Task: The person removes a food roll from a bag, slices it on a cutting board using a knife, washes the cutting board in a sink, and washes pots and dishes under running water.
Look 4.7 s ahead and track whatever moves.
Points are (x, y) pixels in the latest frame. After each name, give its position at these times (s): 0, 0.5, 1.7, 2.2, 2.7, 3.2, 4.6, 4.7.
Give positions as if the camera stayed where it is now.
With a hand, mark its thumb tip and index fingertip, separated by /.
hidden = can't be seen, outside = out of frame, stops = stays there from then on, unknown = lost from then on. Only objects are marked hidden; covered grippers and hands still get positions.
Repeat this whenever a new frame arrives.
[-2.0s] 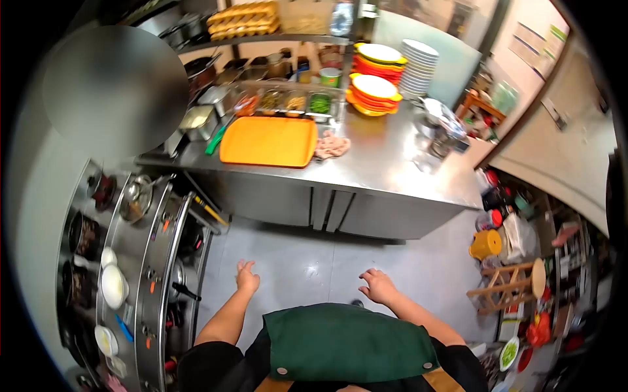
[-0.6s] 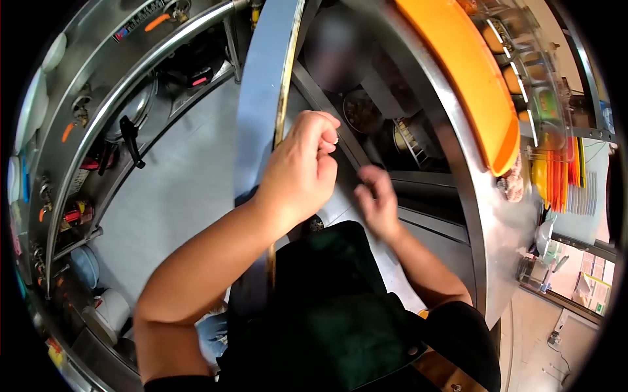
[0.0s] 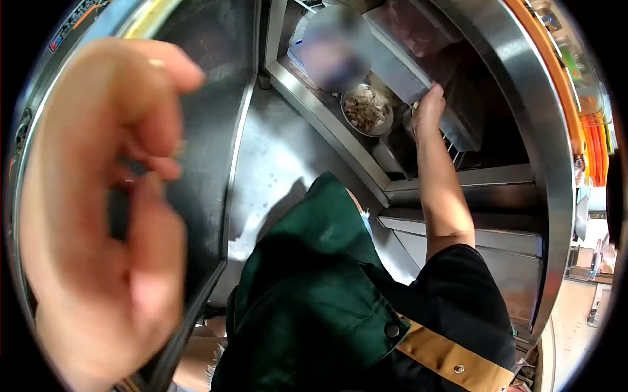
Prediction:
red plastic bag: hidden hidden hidden hidden (465, 103) (399, 223) (542, 236) (541, 242)
left hand: (117, 195)/(133, 132) (122, 156)/(149, 121) (229, 117)/(246, 104) (221, 162)/(255, 142) (250, 200)/(281, 177) (429, 280)/(464, 224) (604, 242)/(604, 229) (594, 257)/(597, 243)
right hand: (434, 80)/(421, 79) (455, 66)/(460, 71) unknown

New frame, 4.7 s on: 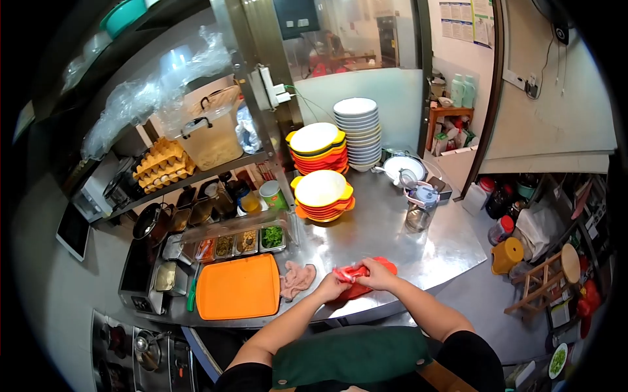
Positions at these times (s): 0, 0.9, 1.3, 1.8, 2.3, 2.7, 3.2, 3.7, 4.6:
red plastic bag: (361, 279) (354, 280) (359, 284) (354, 291) (344, 287) (345, 277) stops
long golden food roll: hidden hidden (356, 284) (347, 292) (345, 285) (348, 266) (421, 282) (462, 386) hidden
left hand: (347, 285)/(348, 271) (320, 279)/(320, 278) (311, 289)/(310, 283) (320, 314)/(297, 276) (327, 305)/(308, 268) (312, 277)/(284, 247) (370, 305)/(368, 275) outside/(451, 386) outside
right hand: (360, 277)/(359, 266) (396, 253)/(401, 246) (372, 288)/(371, 285) (353, 294)/(346, 288) (330, 291)/(318, 284) (365, 277)/(349, 264) (411, 294)/(414, 279) outside/(472, 386) unknown

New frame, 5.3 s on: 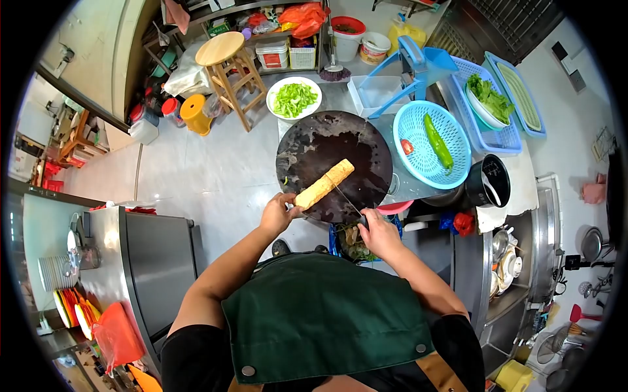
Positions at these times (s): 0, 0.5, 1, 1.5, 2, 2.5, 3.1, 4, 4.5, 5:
long golden food roll: (323, 185) (329, 183) (334, 181) (322, 190) (311, 198) (318, 190) (320, 188) (316, 190) stops
dark-bladed kitchen knife: (349, 203) (356, 201) (369, 195) (368, 180) (379, 157) (359, 204) (378, 196) (371, 202) (379, 203) (389, 202)
left hand: (300, 210)/(294, 199) (314, 202)/(307, 187) (320, 203)/(316, 190) (318, 205)/(311, 190) (310, 212)/(304, 193) (317, 204)/(310, 187) (317, 202)/(310, 186) (310, 203)/(303, 191) stops
right hand: (360, 227)/(364, 214) (363, 225)/(368, 216) (365, 217)/(371, 212) (358, 198)/(366, 188) (376, 182)/(380, 169) (357, 226)/(361, 211) (363, 220)/(368, 206) (356, 229)/(359, 216) stops

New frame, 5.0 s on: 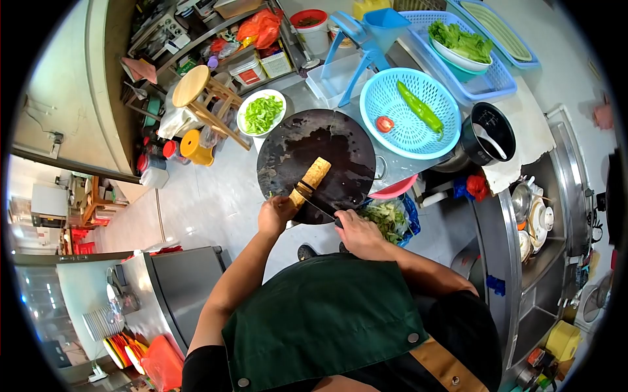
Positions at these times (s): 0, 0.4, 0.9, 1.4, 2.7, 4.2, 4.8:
red plastic bag: (163, 364) (163, 364) (163, 364) (163, 364) (163, 364) (144, 354) (163, 361)
long golden food roll: (297, 197) (297, 196) (298, 196) (295, 200) (176, 332) hidden hidden
dark-bladed kitchen knife: (319, 207) (320, 205) (312, 193) (302, 180) hidden hidden hidden
left hand: (294, 210)/(285, 200) (294, 209)/(285, 200) (295, 211)/(287, 200) (295, 215)/(286, 202) (157, 377)/(163, 388) (133, 370)/(128, 365) (148, 364)/(148, 361)
right hand: (338, 229)/(340, 215) (338, 228)/(341, 215) (326, 211)/(333, 205) (331, 200)/(331, 188) (180, 337)/(176, 330) (128, 361)/(126, 362) (145, 363)/(143, 367)

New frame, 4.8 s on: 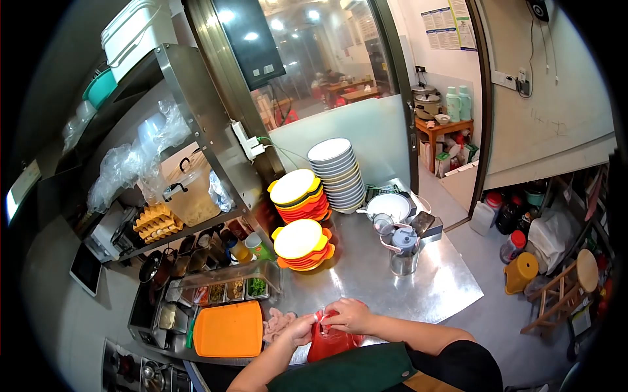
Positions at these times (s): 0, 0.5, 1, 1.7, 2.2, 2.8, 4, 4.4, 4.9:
red plastic bag: (332, 338) (344, 332) (352, 323) (339, 328) (351, 323) (354, 321) (362, 322) (358, 325) (353, 331)
left hand: (322, 314)/(330, 318) (309, 332)/(311, 336) (339, 335)/(345, 326) (291, 310)/(289, 311) (342, 311)/(347, 315) (355, 326)/(344, 307) (349, 323)/(353, 321) (345, 330)/(342, 327) (338, 364)/(334, 356)
right hand: (333, 324)/(324, 321) (368, 333)/(371, 336) (346, 343)/(342, 339) (370, 325)/(380, 328) (351, 315)/(352, 309) (345, 330)/(344, 330) (358, 325)/(355, 319) (363, 328)/(365, 324) (351, 321)/(350, 310)

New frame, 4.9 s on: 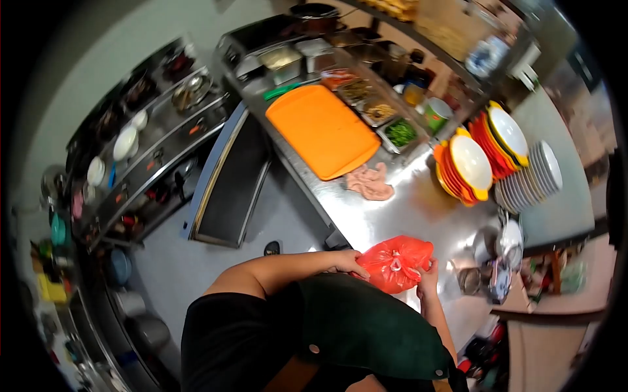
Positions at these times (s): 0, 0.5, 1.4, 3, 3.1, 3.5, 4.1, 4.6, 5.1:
red plastic bag: (395, 264) (293, 235) hidden hidden hidden hidden hidden hidden hidden
left hand: (365, 276)/(366, 262) (267, 256)/(277, 248) (324, 193)/(330, 191) unknown
right hand: (414, 264)/(423, 255) (351, 233)/(354, 212) (355, 227)/(372, 211) unknown

